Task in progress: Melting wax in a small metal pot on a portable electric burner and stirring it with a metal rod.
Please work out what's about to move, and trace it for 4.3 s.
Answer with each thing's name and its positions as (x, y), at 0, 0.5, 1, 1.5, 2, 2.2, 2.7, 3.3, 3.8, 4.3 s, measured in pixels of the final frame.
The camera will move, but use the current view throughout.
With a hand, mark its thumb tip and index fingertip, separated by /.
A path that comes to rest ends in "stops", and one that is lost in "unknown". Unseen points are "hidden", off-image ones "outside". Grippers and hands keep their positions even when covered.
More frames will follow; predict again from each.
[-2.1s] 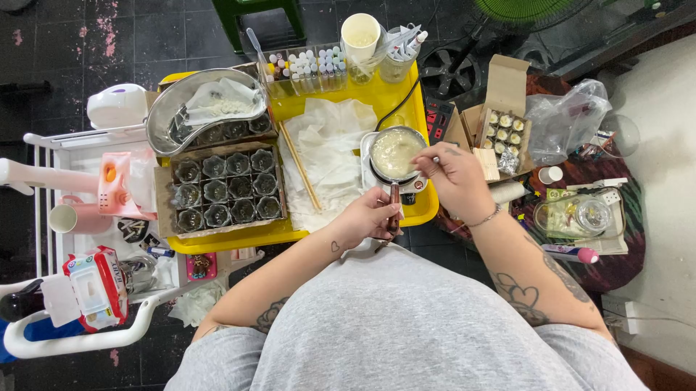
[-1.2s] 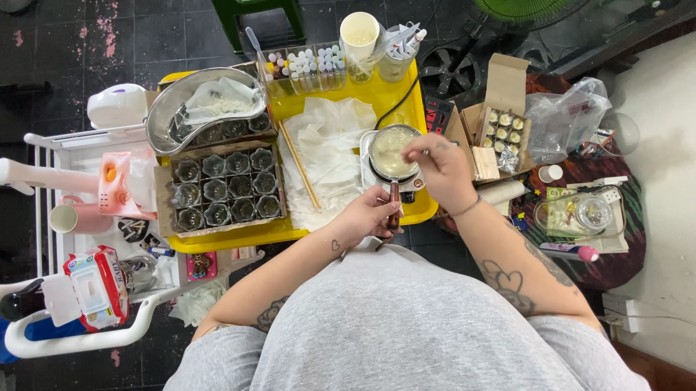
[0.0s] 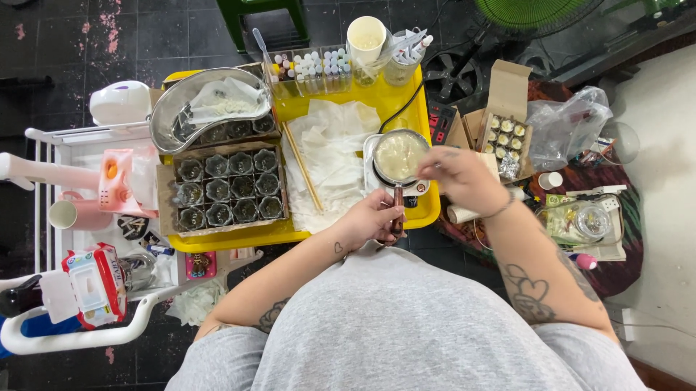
thin metal stirring rod: (421, 165) (405, 155) (434, 143) (420, 153) (415, 162) (431, 165) (425, 160) (440, 152) (441, 162) (468, 167)
right hand: (433, 174)/(420, 175) (409, 153)/(403, 154) (438, 137)/(435, 136) (423, 151)/(420, 150) (419, 164)/(414, 162) (435, 166)/(433, 162) (428, 162)/(425, 159) (451, 150)/(446, 153) (489, 165)/(482, 162) (525, 169)/(517, 169)

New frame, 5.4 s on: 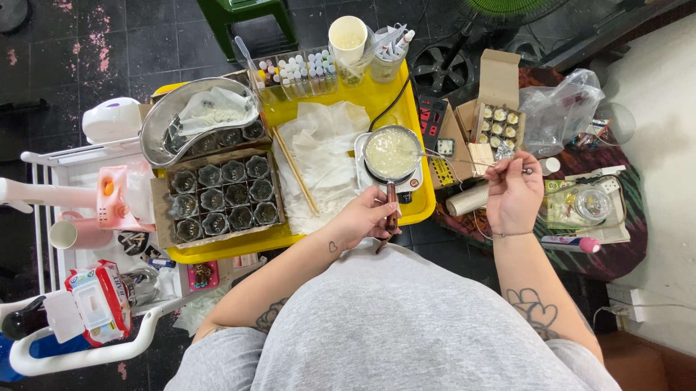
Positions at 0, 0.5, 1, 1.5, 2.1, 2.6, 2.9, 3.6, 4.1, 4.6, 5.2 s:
thin metal stirring rod: (470, 162) (444, 165) (442, 152) (455, 158) (469, 158) (464, 160) (482, 156) (485, 157) (461, 163) (431, 154) (472, 157)
right hand: (519, 159)/(518, 155) (493, 159)/(488, 156) (491, 146)/(485, 143) (516, 152)/(507, 151) (525, 148)/(516, 150) (515, 148)/(512, 153) (543, 149)/(534, 150) (544, 155)/(537, 150) (506, 158)/(499, 155) (478, 150)/(472, 146) (525, 157)/(521, 152)

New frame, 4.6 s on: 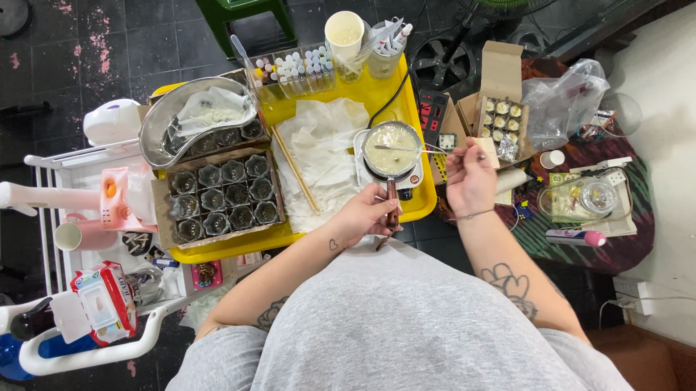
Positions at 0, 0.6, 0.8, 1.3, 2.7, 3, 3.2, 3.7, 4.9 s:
thin metal stirring rod: (428, 151) (470, 154) (444, 148) (473, 155) (437, 146) (422, 166) (418, 145) (410, 157) (417, 171)
right hand: (476, 146)/(470, 142) (523, 152)/(519, 147) (485, 145)/(484, 136) (521, 156)/(519, 150) (450, 145)/(450, 146) (428, 167)/(423, 169) (430, 143)/(429, 149) (412, 158)/(409, 161) (427, 173)/(422, 175)

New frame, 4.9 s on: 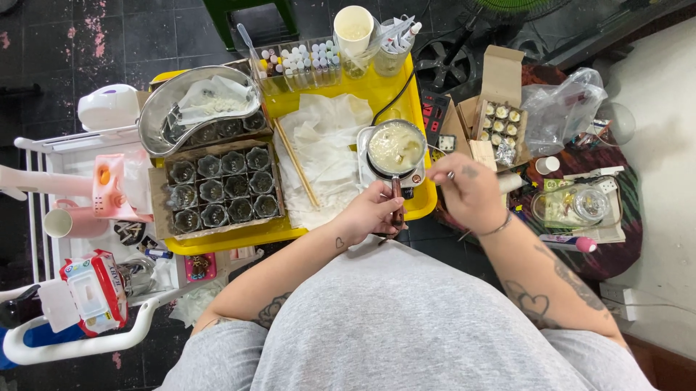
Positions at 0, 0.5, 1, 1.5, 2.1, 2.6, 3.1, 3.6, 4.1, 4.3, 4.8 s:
thin metal stirring rod: (430, 169) (439, 131) (414, 130) (428, 129) (415, 128) (420, 136) (425, 136) (423, 141) (414, 151) (423, 133) (426, 136)
right hand: (439, 172)/(434, 174) (463, 118)/(460, 122) (421, 119)/(422, 122) (461, 104)/(457, 117) (424, 110)/(423, 115) (430, 134)/(429, 137) (439, 119)/(435, 129) (436, 138)/(428, 143) (418, 158)/(413, 158) (432, 127)/(429, 128) (436, 132)/(432, 131)

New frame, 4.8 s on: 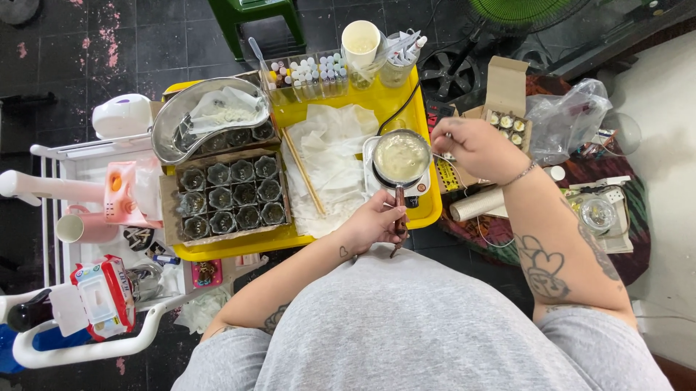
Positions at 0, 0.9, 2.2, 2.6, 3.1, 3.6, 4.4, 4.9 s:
thin metal stirring rod: (428, 147) (424, 150) (438, 159) (430, 144) (423, 157) (417, 155) (433, 155) (428, 154)
left hand: (403, 208)/(399, 208) (398, 205)/(397, 207) (375, 188)/(366, 191) (380, 190)/(371, 191) stops
right hand: (437, 143)/(434, 142) (430, 152)/(427, 150) (441, 165)/(439, 163) (437, 139)/(433, 137) (425, 157)/(421, 154) (418, 157)/(413, 154) (436, 155)/(435, 154) (435, 155)/(433, 152)

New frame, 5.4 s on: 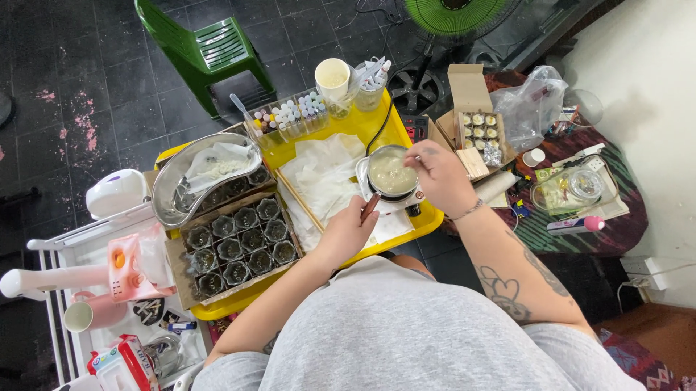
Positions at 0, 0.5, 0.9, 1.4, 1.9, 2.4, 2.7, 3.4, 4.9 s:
thin metal stirring rod: (406, 164) (401, 168) (401, 172) (401, 174) (403, 173) (420, 171) (405, 168) (442, 192) (450, 170)
left hand: (376, 213)/(364, 213) (376, 213)/(363, 213) (375, 212)/(363, 212) (376, 213)/(364, 214) (376, 213)/(364, 212) (376, 213)/(365, 213) (377, 212)/(364, 213) (379, 214)/(366, 214) (402, 228)/(401, 226)
right hand: (411, 163)/(408, 161) (402, 166)/(399, 167) (398, 172)/(396, 174) (397, 178)/(397, 181) (400, 174)/(401, 176) (420, 159)/(419, 164) (406, 164)/(401, 167) (459, 197)/(453, 197) (475, 172)/(467, 176)

